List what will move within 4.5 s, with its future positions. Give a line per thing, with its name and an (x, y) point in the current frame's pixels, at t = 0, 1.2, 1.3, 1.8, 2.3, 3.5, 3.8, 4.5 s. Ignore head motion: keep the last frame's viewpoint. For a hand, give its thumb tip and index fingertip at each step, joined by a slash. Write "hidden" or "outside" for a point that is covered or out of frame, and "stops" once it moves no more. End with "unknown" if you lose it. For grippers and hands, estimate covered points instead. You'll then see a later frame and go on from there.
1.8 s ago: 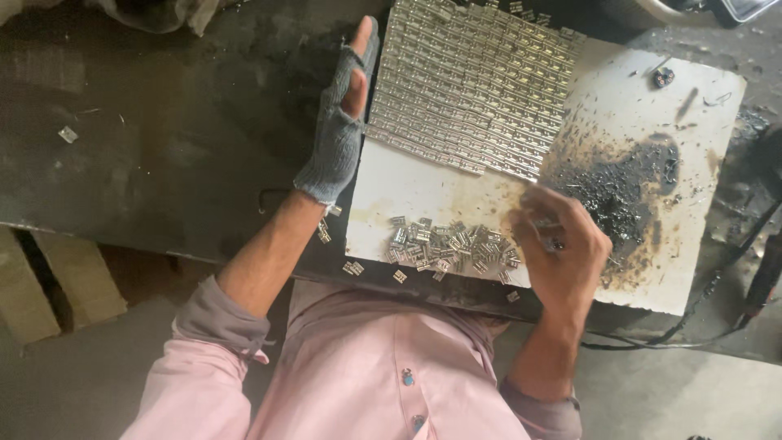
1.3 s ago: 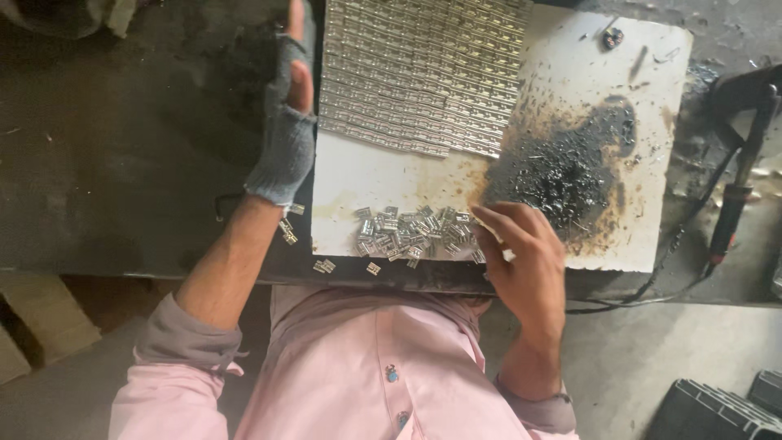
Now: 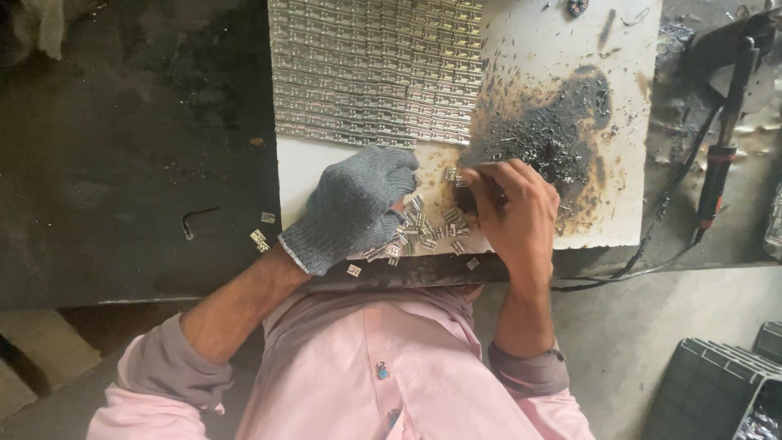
small slotted metal clip: (452, 175) (436, 150) (433, 149) (433, 149) (433, 149) hidden hidden hidden
left hand: (408, 203)/(411, 181) (420, 171)/(412, 155) (424, 173)/(416, 158) (418, 201)/(422, 185) (418, 196)/(416, 180) (439, 204)/(443, 182) (440, 218)/(449, 203) (311, 186)/(306, 173)
right hand: (464, 176)/(476, 171) (451, 161)/(446, 141) (451, 166)/(446, 149) (460, 195)/(450, 177) (459, 192)/(457, 170) (470, 196)/(470, 179) (467, 233)/(466, 222) (357, 181)/(357, 167)

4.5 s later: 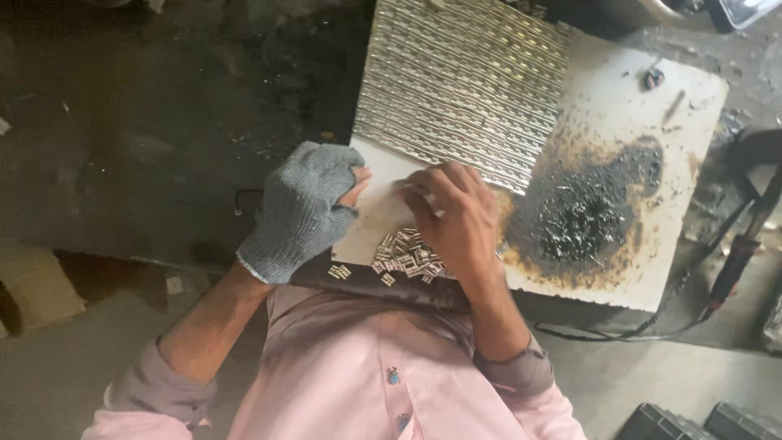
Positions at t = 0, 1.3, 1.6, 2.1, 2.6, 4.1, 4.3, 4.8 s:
small slotted metal clip: (362, 175) (372, 148) (372, 148) hidden hidden hidden hidden hidden
small slotted metal clip: hidden hidden hidden hidden hidden (432, 193) (426, 184) (419, 160)
left hand: (364, 188)/(364, 174) (401, 231)/(395, 217) (408, 232)/(408, 219) (393, 185)/(383, 178) (387, 191)/(394, 168) (406, 210)/(397, 195) (417, 202)/(411, 183) (412, 182)/(408, 160)
right hand: (406, 192)/(410, 179) (433, 240)/(423, 223) (441, 234)/(430, 215) (430, 200)/(419, 190) (422, 193)/(428, 175) (442, 204)/(438, 179) (438, 194)/(435, 176) (435, 178)/(440, 156)

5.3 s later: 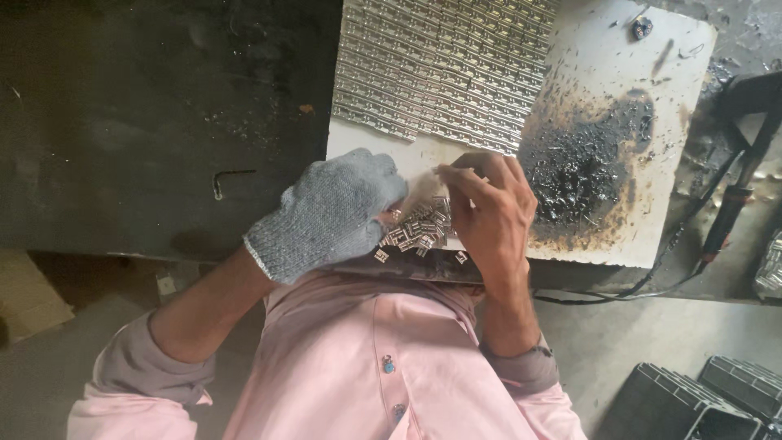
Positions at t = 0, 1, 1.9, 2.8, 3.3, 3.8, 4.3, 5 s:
left hand: (391, 215)/(389, 202) (414, 167)/(409, 149) (364, 227)/(372, 193) (418, 197)/(431, 170) (442, 177)/(427, 164) (436, 209)/(436, 192) (442, 194)/(436, 187) (454, 180)/(451, 164)
right hand: (446, 179)/(437, 171) (443, 157)/(438, 138) (446, 198)/(436, 180) (468, 193)/(464, 172) (459, 165)/(464, 137) (464, 214)/(457, 199) (481, 198)/(480, 187) (479, 171)/(481, 149)

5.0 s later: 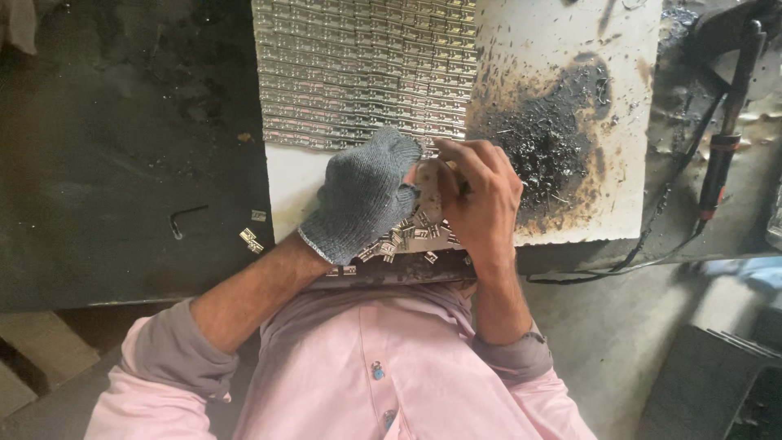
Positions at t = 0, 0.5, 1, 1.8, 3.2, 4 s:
small slotted metal clip: hidden (442, 218) (455, 178) (451, 164) hidden hidden
left hand: (419, 177)/(412, 162) (410, 223)/(413, 203) (422, 200)/(410, 184) (437, 192)/(435, 177) (297, 167)/(291, 151) (301, 160)/(279, 139)
right hand: (444, 164)/(440, 142) (457, 221)/(453, 208) (458, 189)/(464, 168) (463, 180)/(461, 164) (326, 159)/(319, 150) (358, 246)/(356, 224)

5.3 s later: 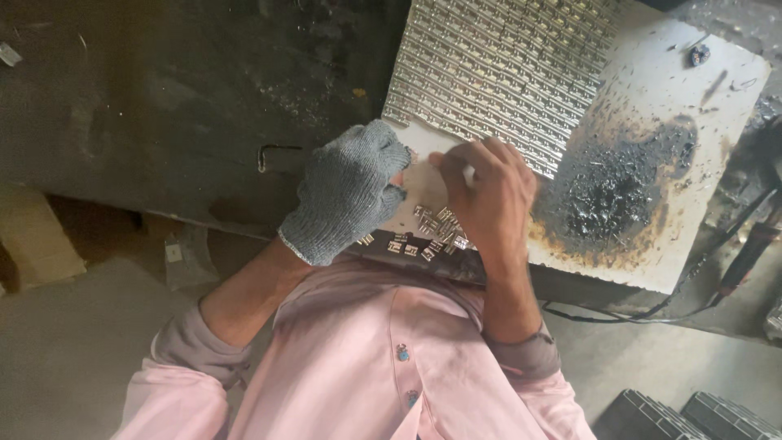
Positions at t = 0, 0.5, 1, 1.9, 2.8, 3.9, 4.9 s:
small slotted metal clip: hidden hidden (421, 215) (435, 199) (455, 172) hidden hidden
left hand: (400, 186)/(407, 158) (410, 157)/(409, 138) (409, 221)/(408, 208) (433, 205)/(435, 189) (431, 181)/(432, 162) (452, 183)/(445, 172) (436, 193)/(440, 172)
right hand: (438, 157)/(447, 159) (439, 151)/(437, 135) (430, 235)/(434, 214) (446, 205)/(448, 195) (465, 181)/(462, 168) (483, 181)/(479, 170) (478, 200)/(471, 181)

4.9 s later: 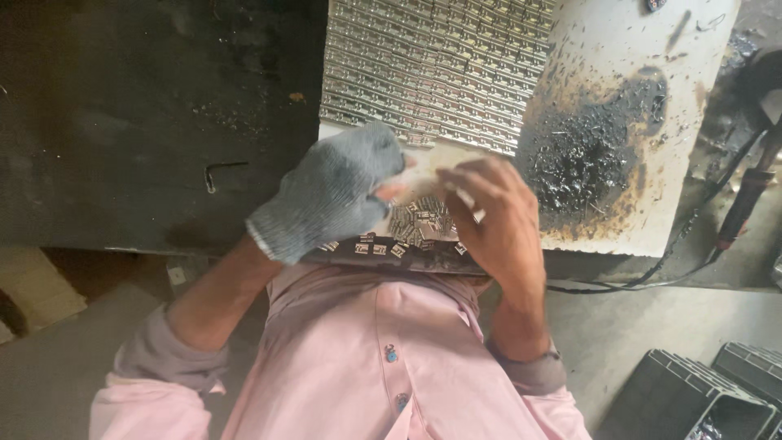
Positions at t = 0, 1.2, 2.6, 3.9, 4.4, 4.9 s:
small slotted metal clip: hidden hidden hidden (484, 195) (483, 169) (491, 164)
left hand: (401, 186)/(401, 164) (432, 176)/(435, 151) (442, 191)/(441, 175) (450, 209)/(446, 195) (470, 187)/(474, 172) (476, 187)/(475, 168)
right hand: (446, 186)/(436, 168) (460, 160)/(459, 143) (477, 187)/(476, 168) (488, 205)/(487, 190) (489, 187)/(492, 168) (502, 185)/(506, 163)

